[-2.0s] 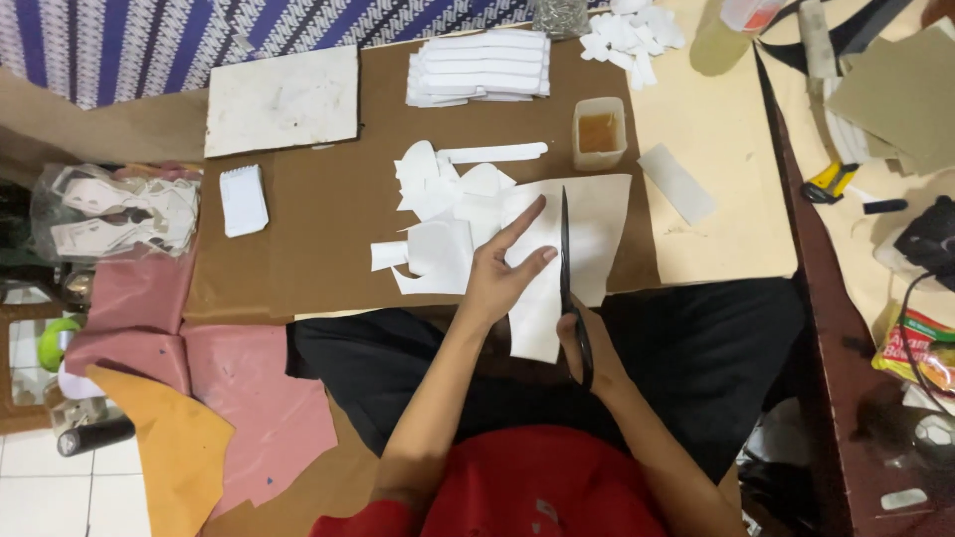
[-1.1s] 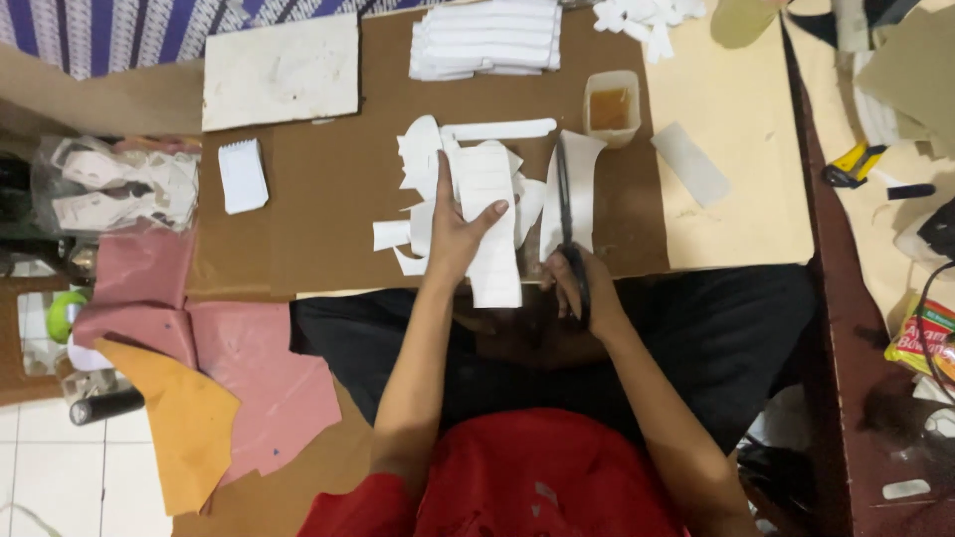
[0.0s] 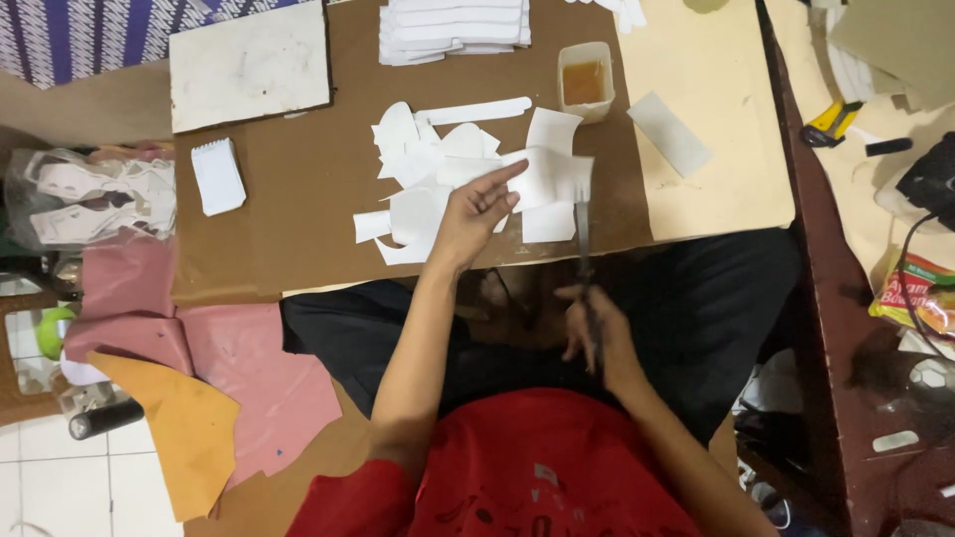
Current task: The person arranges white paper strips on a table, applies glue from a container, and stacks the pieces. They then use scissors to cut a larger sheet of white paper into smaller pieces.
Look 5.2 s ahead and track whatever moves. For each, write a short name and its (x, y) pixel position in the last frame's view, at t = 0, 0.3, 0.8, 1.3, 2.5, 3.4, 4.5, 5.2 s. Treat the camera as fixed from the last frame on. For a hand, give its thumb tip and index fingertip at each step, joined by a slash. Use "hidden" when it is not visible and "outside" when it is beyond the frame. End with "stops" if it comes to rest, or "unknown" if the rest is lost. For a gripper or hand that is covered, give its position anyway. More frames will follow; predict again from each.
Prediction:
large black scissors: (585, 272) (548, 281) (541, 263) (541, 260) (540, 260) (536, 258) (538, 254) (540, 251)
white paper sheet: (534, 179) (516, 174) (543, 185) (545, 188) (554, 191) (553, 194) (556, 193) (563, 192)
left hand: (516, 197)/(518, 165) (515, 194)/(503, 159) (520, 205)/(510, 167) (526, 212)/(514, 174) (525, 215)/(516, 176) (521, 225)/(510, 180) (525, 235)/(518, 192) (525, 190)/(525, 209)
right hand: (589, 300)/(557, 290) (546, 311)/(530, 316) (537, 286)/(527, 300) (538, 284)/(527, 301) (535, 285)/(535, 316) (530, 281)/(531, 312) (533, 277)/(532, 305) (532, 273)/(534, 302)

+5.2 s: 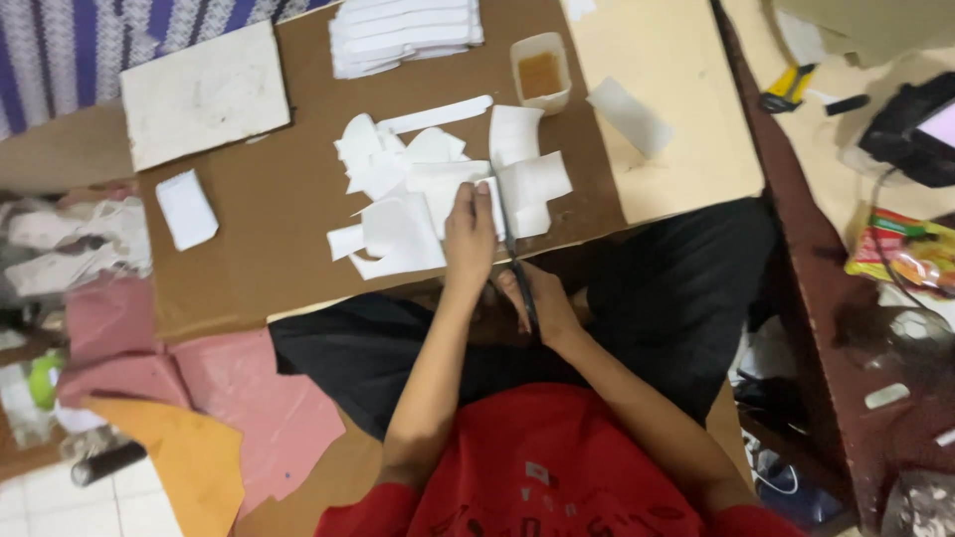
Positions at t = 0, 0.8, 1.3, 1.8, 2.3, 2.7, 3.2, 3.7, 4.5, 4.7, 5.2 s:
large black scissors: (510, 246) (511, 247) (513, 247) (516, 250) (519, 258) (519, 254) (525, 253) (529, 259) (529, 263) (529, 264) (526, 246)
white paper sheet: (525, 185) (521, 186) (515, 206) (506, 222) (497, 223) (494, 222) (497, 223) (501, 225) (497, 228) (498, 229) (529, 182)
left hand: (486, 188)/(490, 206) (480, 199)/(491, 216) (481, 202)/(494, 214) (489, 208)/(495, 217) (486, 213)/(488, 218) (492, 204)/(499, 217) (494, 207)/(500, 216) (490, 219)/(496, 220) (485, 218)/(493, 220) (485, 222)/(491, 223) (514, 200)/(496, 195)
right hand: (503, 270)/(510, 298) (511, 264)/(504, 296) (512, 278)/(499, 288) (523, 291)/(501, 294) (529, 300)/(511, 303) (508, 306)/(501, 296) (541, 301)/(507, 296) (541, 312)/(519, 306) (541, 309)/(529, 316) (540, 315)/(531, 321) (520, 303)/(511, 297)

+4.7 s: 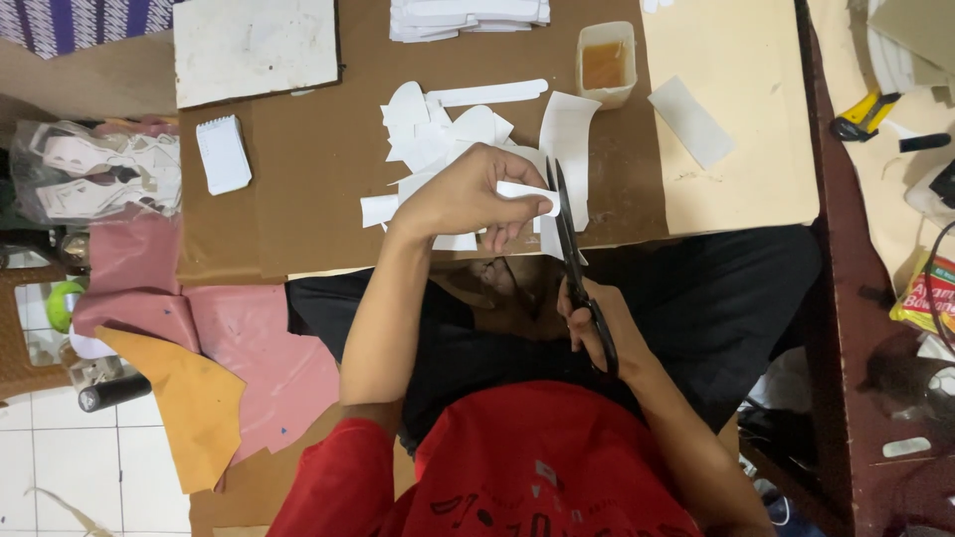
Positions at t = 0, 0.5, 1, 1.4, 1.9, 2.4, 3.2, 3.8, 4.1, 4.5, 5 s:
large black scissors: (571, 261) (572, 242) (567, 237) (562, 244) (561, 251) (563, 255) (560, 243) (569, 235) (571, 232) (573, 236) (573, 241)
white paper sheet: (549, 221) (586, 177) (575, 200) (558, 196) (558, 203) (549, 192) (545, 175) (555, 184) (558, 188) (556, 196) (549, 201)
left hand: (537, 212)/(542, 214) (568, 193)/(549, 185) (555, 197)/(538, 175) (545, 193)/(524, 168) (544, 193)/(527, 165) (549, 184)/(533, 152) (543, 177)/(531, 143) (551, 194)/(544, 161) (558, 206)/(553, 175) (547, 208)/(550, 177) (530, 192)/(535, 167)
right hand: (579, 314)/(563, 318) (562, 299)/(546, 292) (561, 303)/(540, 278) (553, 305)/(539, 292) (552, 306)/(545, 298) (552, 300)/(550, 300) (548, 285)/(552, 298) (557, 280)/(556, 286) (555, 280)/(553, 278) (571, 290)/(553, 289) (569, 300)/(556, 299)

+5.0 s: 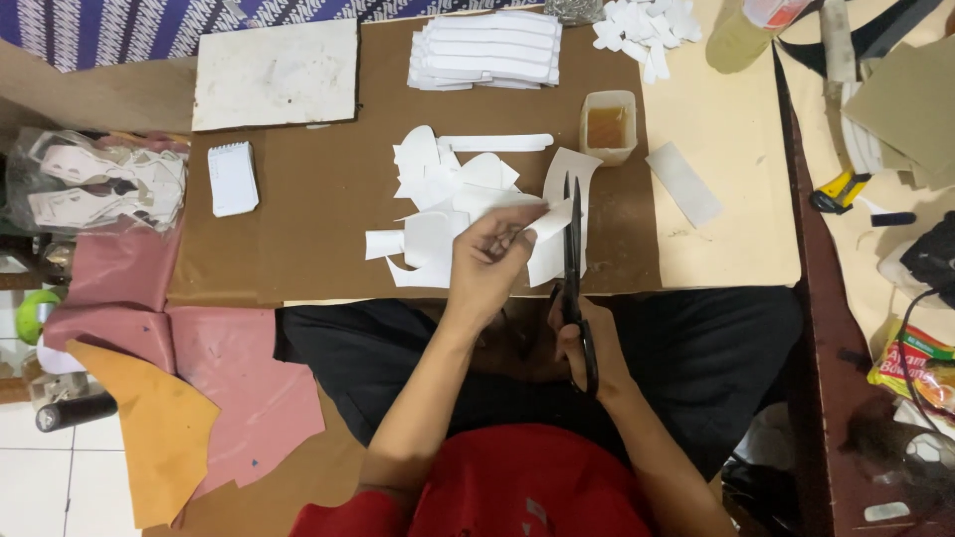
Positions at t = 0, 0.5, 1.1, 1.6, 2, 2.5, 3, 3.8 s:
white paper sheet: (549, 243) (548, 242) (545, 243) (542, 243) (542, 244) (544, 247) (547, 251) (602, 278)
left hand: (535, 234)/(541, 211) (558, 226)/(560, 233) (555, 223)/(555, 228) (551, 217)/(550, 220) (551, 224)/(551, 222) (550, 216)/(546, 211) (554, 201)/(546, 214) (560, 200)/(550, 199)
right hand: (571, 337)/(552, 336) (566, 326)/(545, 323) (570, 326)/(551, 334) (569, 329)/(547, 334) (572, 317)/(545, 322) (579, 312)/(554, 325) (582, 305)/(566, 328) (585, 294)/(585, 327)

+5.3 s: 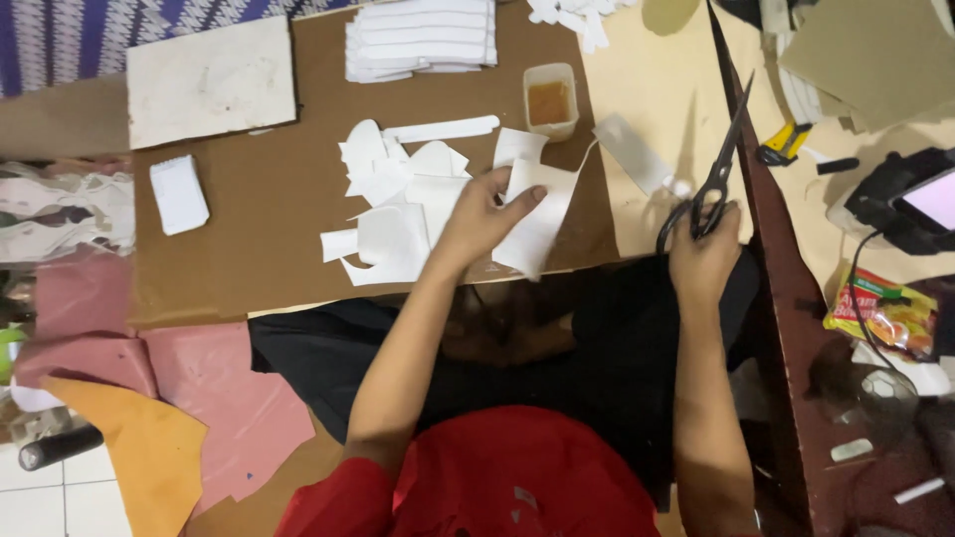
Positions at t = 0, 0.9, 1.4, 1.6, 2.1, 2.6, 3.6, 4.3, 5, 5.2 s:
large black scissors: (716, 173) (547, 281) (545, 281) (553, 274) (604, 232) (561, 270) (500, 281) stops
white paper sheet: (536, 216) (474, 241) (471, 239) (455, 238) (539, 216) (505, 209) (510, 212) stops
left hand: (547, 195)/(537, 190) (510, 220)/(501, 210) (504, 211)/(495, 202) (492, 203)/(491, 189) (486, 244)/(475, 217) (491, 224)/(481, 197) (485, 232)/(473, 204) stops
right hand: (680, 216)/(704, 213) (537, 317)/(540, 308) (531, 314)/(547, 328) (537, 302)/(551, 323) (549, 241)/(563, 252) (551, 279)/(537, 286) (500, 297)/(493, 325) stops

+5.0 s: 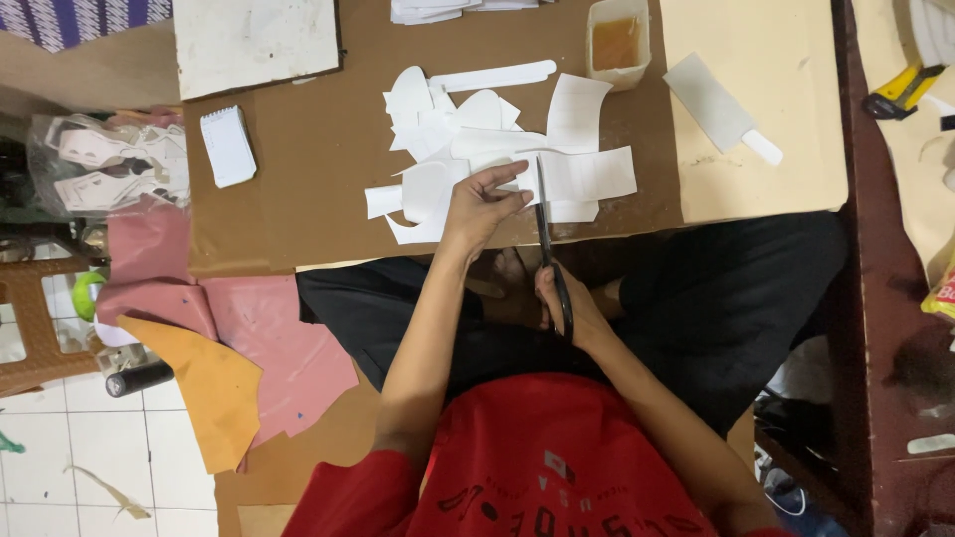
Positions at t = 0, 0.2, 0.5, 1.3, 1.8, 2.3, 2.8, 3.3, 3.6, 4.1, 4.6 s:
left hand: (533, 199)/(521, 167) (533, 200)/(522, 168) (533, 201)/(522, 169) (533, 201)/(522, 169) (530, 205)/(519, 167) (529, 204)/(517, 166) (526, 203)/(516, 165) (528, 208)/(516, 171) (528, 208)/(516, 170) (525, 206)/(515, 169) (511, 164)/(517, 183)
right hand: (547, 262)/(535, 294) (544, 263)/(536, 298) (543, 263)/(532, 295) (541, 264)/(536, 305) (538, 259)/(533, 298) (534, 261)/(536, 304) (532, 262)/(535, 302) (531, 254)/(536, 296) (531, 253)/(539, 296) (530, 252)/(538, 294) (527, 245)/(533, 286)

